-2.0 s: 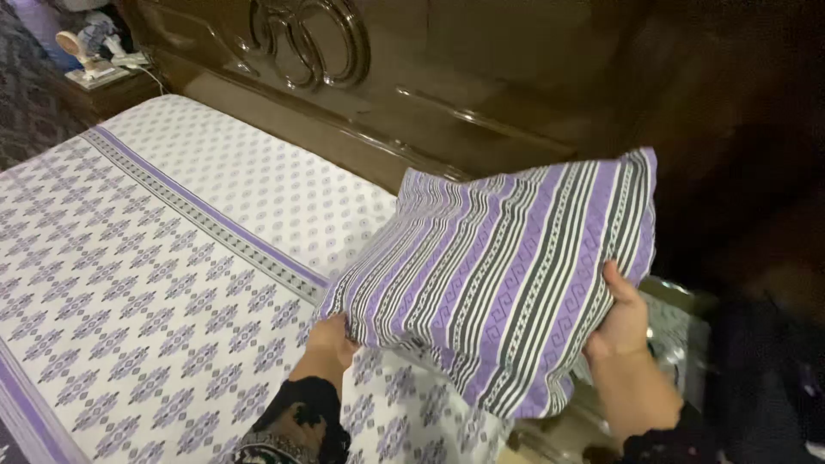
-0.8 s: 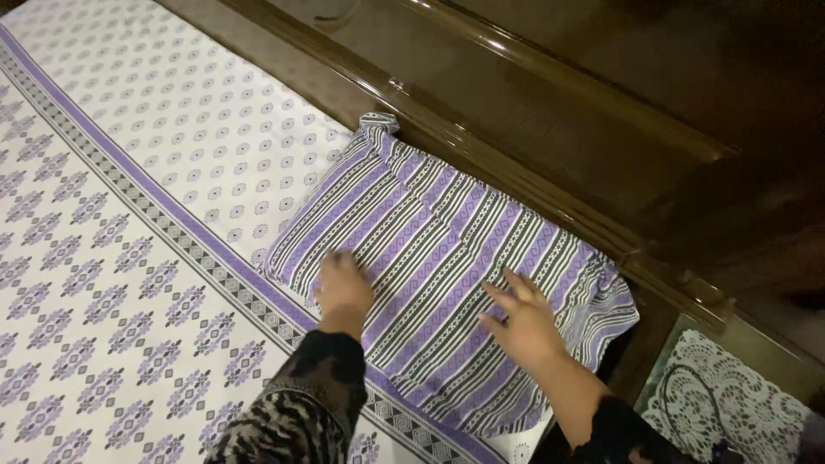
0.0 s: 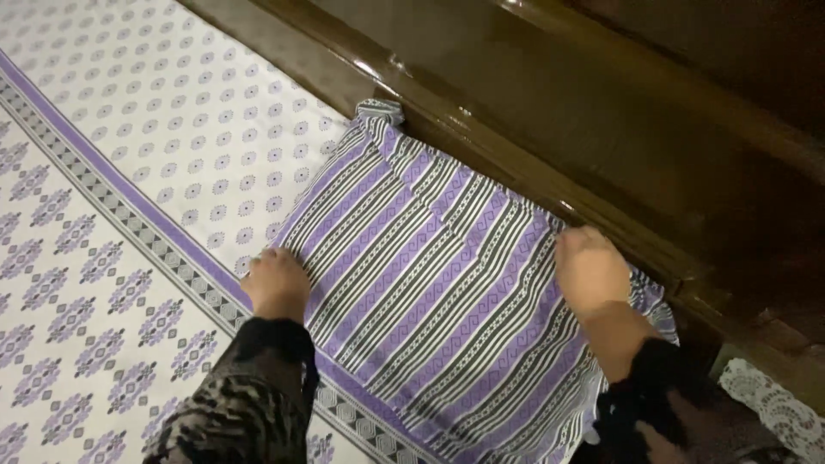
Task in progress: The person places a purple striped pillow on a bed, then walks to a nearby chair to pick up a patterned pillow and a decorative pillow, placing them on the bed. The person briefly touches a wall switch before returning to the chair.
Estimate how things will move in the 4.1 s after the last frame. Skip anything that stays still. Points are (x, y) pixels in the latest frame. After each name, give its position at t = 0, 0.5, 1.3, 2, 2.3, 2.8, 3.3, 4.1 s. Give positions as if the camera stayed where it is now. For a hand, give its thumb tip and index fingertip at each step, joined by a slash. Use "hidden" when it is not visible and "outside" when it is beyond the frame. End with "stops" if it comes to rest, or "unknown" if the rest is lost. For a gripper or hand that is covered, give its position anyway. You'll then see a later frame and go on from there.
purple striped pillow: (451, 294) (462, 288) (469, 272) (490, 277) stops
left hand: (297, 256)/(280, 259) (275, 277)/(266, 267) (388, 215)/(387, 191) (350, 181)/(334, 167) (387, 191)/(370, 160) (309, 239)/(289, 236) (342, 354)/(315, 317) unknown
right hand: (560, 237)/(565, 240) (557, 264)/(569, 239) (498, 269)/(530, 226) (517, 279)/(547, 250) (463, 460)/(437, 425) (599, 304)/(634, 294) (615, 367)/(604, 344) unknown

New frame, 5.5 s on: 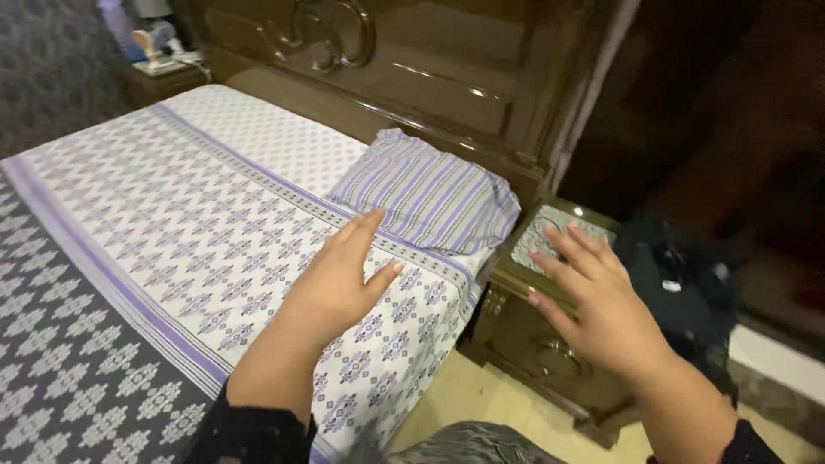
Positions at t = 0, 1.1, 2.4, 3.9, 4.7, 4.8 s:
left hand: (397, 264)/(377, 211) (557, 443)/(581, 356) outside unknown
right hand: (533, 300)/(531, 254) outside outside unknown

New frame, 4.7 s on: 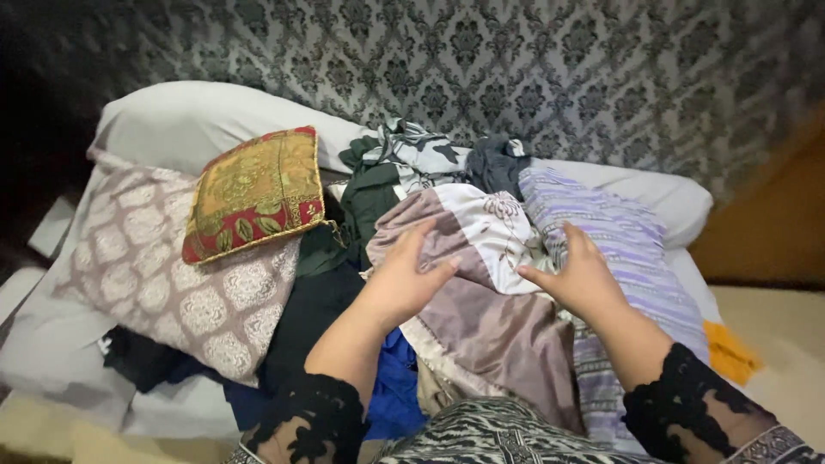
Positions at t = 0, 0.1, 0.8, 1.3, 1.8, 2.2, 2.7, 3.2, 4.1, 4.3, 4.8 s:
purple striped pillow: (625, 277) (625, 277) (625, 277) (571, 197) (558, 171) (501, 145) (454, 266) outside outside outside hidden
left hand: (455, 266)/(432, 219) (474, 247)/(451, 202) (496, 196)/(463, 177) (498, 202)/(469, 184) (492, 187)/(458, 180) (340, 149)/(273, 165) (206, 362)/(206, 340) outside unknown
right hand: (522, 271)/(571, 222) (542, 264)/(592, 219) (556, 246)/(590, 205) (524, 253)/(544, 225) (543, 235)/(542, 223) (539, 288)/(537, 264) (521, 331)/(501, 325) outside/(343, 452) outside outside unknown

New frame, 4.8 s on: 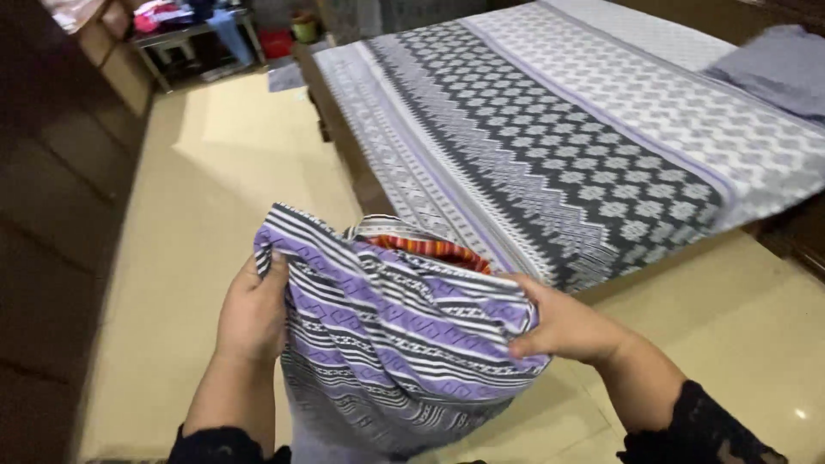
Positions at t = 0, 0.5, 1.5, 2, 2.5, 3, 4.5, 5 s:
purple striped pillow: (400, 342) (312, 241) (245, 137) (232, 114) (231, 77) (241, 51) outside outside
left hand: (280, 253)/(299, 244) (220, 191)/(239, 191) (164, 116)/(180, 118) (167, 99)/(179, 101) (182, 56)/(193, 59) (196, 35)/(206, 36) outside outside
right hand: (513, 345)/(487, 281) (392, 194)/(392, 192) (295, 91)/(295, 97) (280, 78)/(279, 81) (285, 54)/(286, 58) (284, 26)/(284, 28) outside outside

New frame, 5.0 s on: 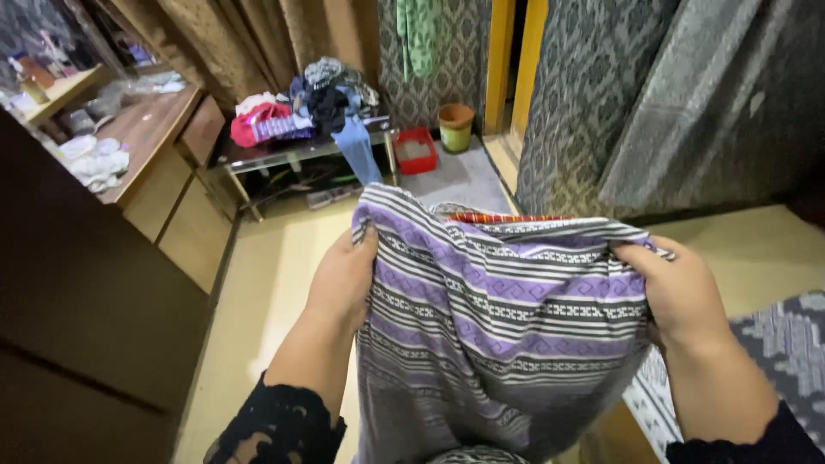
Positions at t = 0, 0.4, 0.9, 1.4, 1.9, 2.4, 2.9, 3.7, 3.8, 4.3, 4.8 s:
purple striped pillow: (496, 329) (521, 218) (540, 148) (586, 91) (613, 103) (651, 92) (680, 80) (757, 42) (771, 25) outside outside
left hand: (374, 223)/(393, 219) (428, 129)/(443, 130) (477, 59)/(489, 62) (525, 18)/(538, 9) (575, 14)/(589, 15) (627, 3)/(639, 4) outside outside outside outside outside
right hand: (623, 240)/(610, 234) (644, 163)/(632, 162) (659, 113)/(647, 122) (736, 69)/(716, 88) (785, 85)/(770, 98) outside/(813, 105) outside outside outside outside outside

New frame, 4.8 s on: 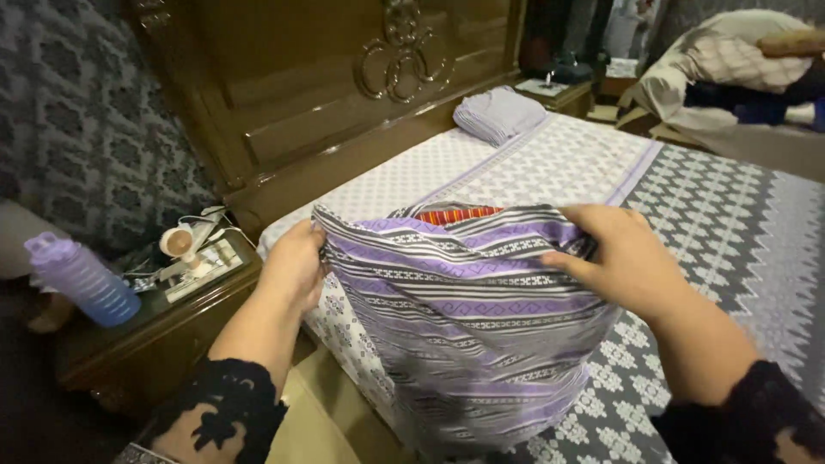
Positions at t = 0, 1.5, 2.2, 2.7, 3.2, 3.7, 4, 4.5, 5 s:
purple striped pillow: (470, 316) (515, 312) (516, 323) (514, 307) (512, 305) (525, 322) (522, 317) (513, 336) (480, 318)
left hand: (323, 228)/(341, 218) (399, 242)/(388, 246) (391, 237)/(402, 241) (371, 248)/(395, 224) (358, 277)/(421, 234) (393, 242)/(424, 248) (387, 248)/(420, 258) (351, 298)/(381, 276) (353, 264)/(345, 271)
right hand: (548, 258)/(562, 213) (604, 216)/(607, 226) (604, 211)/(618, 219) (622, 214)/(624, 224) (674, 174)/(660, 180) (656, 213)/(647, 224) (679, 198)/(661, 194) (600, 218)/(597, 237) (628, 196)/(587, 210)

